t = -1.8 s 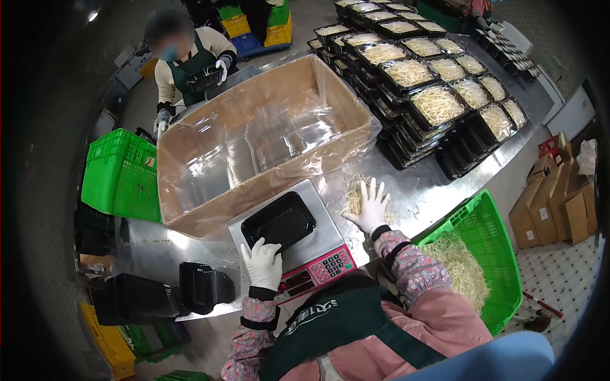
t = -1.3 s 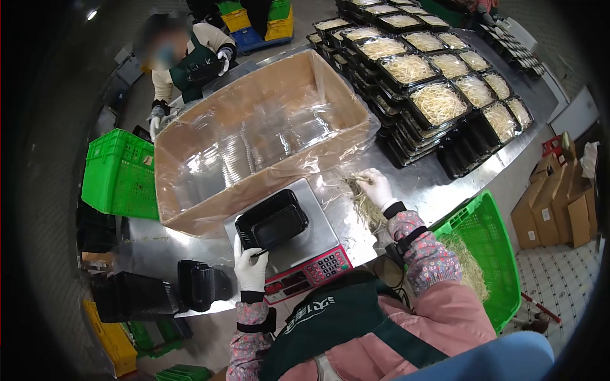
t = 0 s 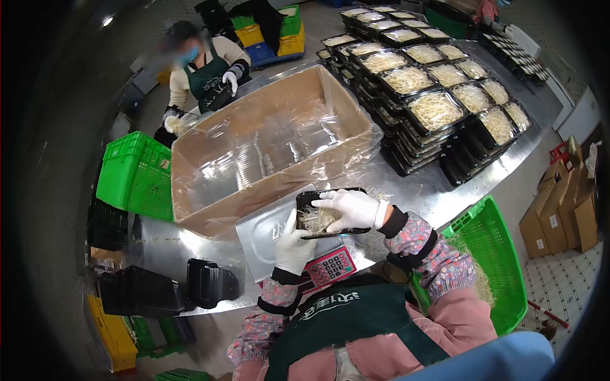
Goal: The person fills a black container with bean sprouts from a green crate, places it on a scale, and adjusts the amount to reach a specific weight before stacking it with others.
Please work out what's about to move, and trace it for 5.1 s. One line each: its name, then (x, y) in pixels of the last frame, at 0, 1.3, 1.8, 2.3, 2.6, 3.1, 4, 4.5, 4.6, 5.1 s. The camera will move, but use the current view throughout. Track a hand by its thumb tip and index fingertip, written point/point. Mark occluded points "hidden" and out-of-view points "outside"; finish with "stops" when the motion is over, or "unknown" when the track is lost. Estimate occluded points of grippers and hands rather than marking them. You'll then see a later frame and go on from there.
black plastic container: (332, 212) (291, 224) stops
handful of bean sprouts: (319, 218) (293, 228) stops
left hand: (318, 237)/(311, 235) (279, 229)/(275, 216) (442, 286)/(454, 263) (466, 289)/(471, 267) (469, 291)/(468, 271) (446, 308)/(460, 287) (462, 287)/(465, 275) (468, 281)/(468, 269) (467, 295)/(475, 273) (454, 305)/(478, 290)
right hand: (330, 229)/(316, 202) (351, 253)/(354, 236) (454, 323)/(477, 303) (469, 310)/(483, 290) (476, 284)/(480, 281) (459, 316)/(471, 298) (466, 303)/(477, 293) (465, 309)/(486, 287) (469, 313)/(490, 293) (470, 316)/(473, 307)

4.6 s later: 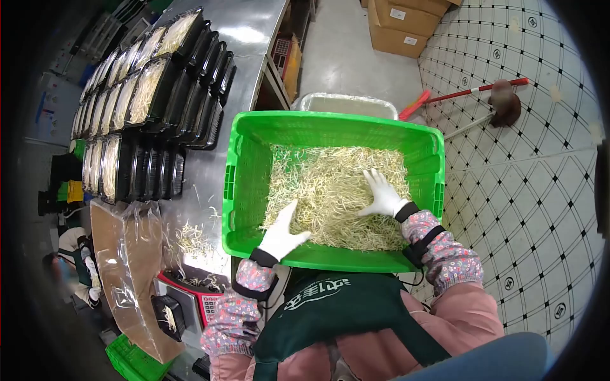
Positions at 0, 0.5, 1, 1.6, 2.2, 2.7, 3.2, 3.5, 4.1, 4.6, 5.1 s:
black plastic container: (169, 317) (169, 317) (169, 317) (169, 317) (169, 317) (169, 317) (169, 309) (186, 265) (165, 316) (170, 328) (163, 330)
handful of bean sprouts: (170, 317) (170, 317) (170, 317) (170, 317) (170, 317) (170, 317) (170, 309) (185, 269) hidden hidden hidden
handful of bean sprouts: hidden hidden hidden hidden hidden (339, 192) (344, 185) (287, 198) (168, 320) (172, 322) (166, 325)
left hand: (308, 232)/(295, 200) (339, 223)/(349, 182) (334, 216)/(339, 198) (282, 207)/(277, 189) (177, 275)/(169, 267) (170, 338)/(185, 336) (170, 327)/(171, 324) (172, 283)/(169, 276) (168, 328)/(160, 321) (173, 329)/(163, 327) (170, 338)/(160, 335)
right hand: (360, 216)/(365, 170) (374, 208)/(369, 195) (389, 180)/(388, 173) (338, 172)/(350, 163) (347, 209)/(341, 173) (347, 205)/(345, 179) (349, 205)/(343, 171) (304, 223)/(284, 180) (165, 322)/(157, 320) (180, 332)/(158, 324) (162, 323)/(147, 319)

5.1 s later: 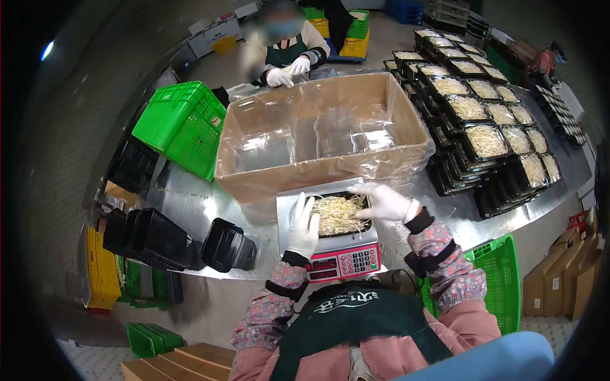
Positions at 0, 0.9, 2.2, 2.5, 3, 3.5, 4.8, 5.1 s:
black plastic container: (338, 213) (338, 209) (335, 197) (348, 205) (345, 206) (340, 207) stops
handful of bean sprouts: (338, 213) (350, 208) hidden (346, 204) (344, 204) (338, 205) stops
left hand: (316, 217)/(311, 200) (350, 217)/(338, 192) (335, 212)/(336, 191) (343, 214)/(339, 188) (341, 212)/(340, 188) (361, 233)/(350, 211) (434, 226)/(445, 216) (433, 240)/(442, 231)
right hand: (359, 216)/(350, 189) (375, 204)/(378, 201) (327, 203)/(339, 186) (397, 223)/(407, 200) (460, 296)/(474, 291) (425, 292)/(439, 276) (477, 332)/(490, 319) (440, 303)/(450, 290)

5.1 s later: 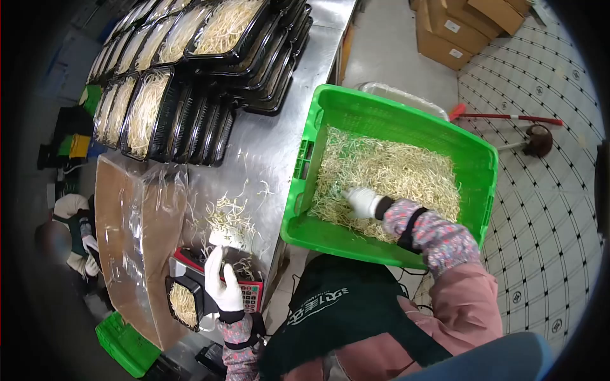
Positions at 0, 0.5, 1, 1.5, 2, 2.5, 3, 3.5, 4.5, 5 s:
handful of bean sprouts: hidden hidden hidden hidden hidden hidden hidden (420, 186) (369, 172) (167, 317)
left hand: (224, 266)/(219, 250) (236, 306)/(229, 295) (237, 285)/(235, 272) (248, 253)/(247, 240) (401, 223)/(407, 175) (397, 204)/(402, 195) (406, 226)/(410, 202) (362, 233)/(359, 214) (273, 320)/(266, 308) (186, 367)/(177, 360)
right hand: (352, 216)/(345, 193) (346, 223)/(334, 212) (340, 224)/(331, 215) (405, 181)/(389, 152) (455, 211)/(467, 178) (445, 206)/(445, 202) (434, 203)/(438, 186) (424, 195)/(427, 185) (384, 181)/(377, 174) (170, 315)/(160, 308)

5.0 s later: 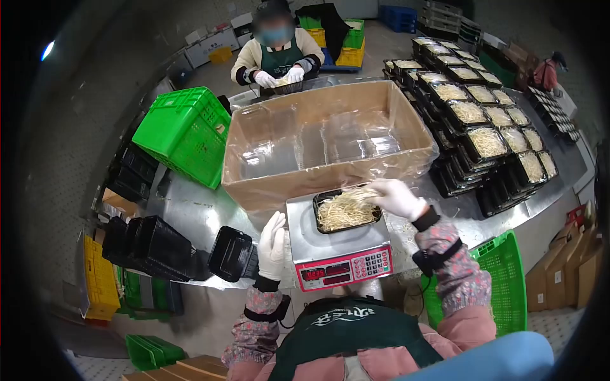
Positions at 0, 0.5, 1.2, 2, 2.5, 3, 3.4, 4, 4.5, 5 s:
black plastic container: (230, 253) (230, 253) (230, 253) (230, 253) (230, 253) (231, 253) (224, 252) (414, 193) (419, 213) (424, 202)
left hand: (281, 230)/(277, 214) (343, 212)/(341, 196) (293, 207)/(292, 190) (312, 232)/(309, 229) (335, 211)/(336, 204) (246, 261)/(238, 256) (232, 263)/(227, 263) (402, 226)/(411, 217) (312, 192)/(311, 179) (346, 211)/(343, 193)
right hand: (370, 202)/(366, 189) (362, 205)/(355, 192) (424, 204)/(425, 207) (410, 189)/(408, 188) (406, 193)/(404, 192) (419, 196)/(418, 195) (422, 186)/(421, 184) (433, 195)/(438, 160) (427, 200)/(438, 181) (366, 208)/(365, 200)

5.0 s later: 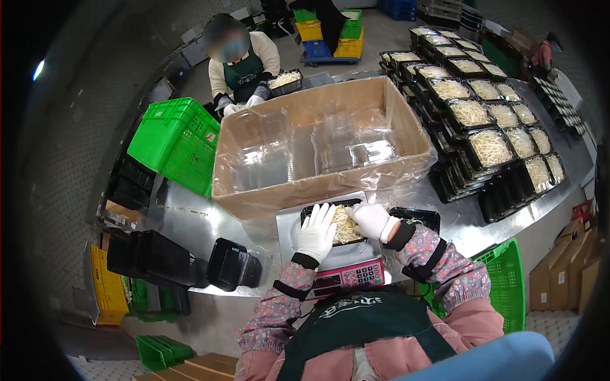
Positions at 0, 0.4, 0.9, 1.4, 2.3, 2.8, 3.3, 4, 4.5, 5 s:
clear plastic lid: hidden hidden hidden hidden hidden hidden (373, 148) (400, 125) (336, 206) (333, 223)
left hand: (333, 226)/(330, 207) (335, 230)/(329, 209) (352, 237)/(347, 207) (345, 237)/(336, 205) (341, 227)/(341, 210) (304, 215)/(291, 201) (320, 220)/(316, 206) (332, 222)/(338, 215) (297, 219)/(288, 197) (300, 213)/(294, 208)
right hand: (355, 223)/(353, 215) (388, 207)/(391, 208) (363, 230)/(364, 212) (411, 212)/(416, 211) (324, 224)/(333, 202) (358, 171)/(359, 154) (396, 135)/(395, 133) (418, 124)/(416, 115) (380, 188)/(382, 164) (354, 201)/(357, 198)

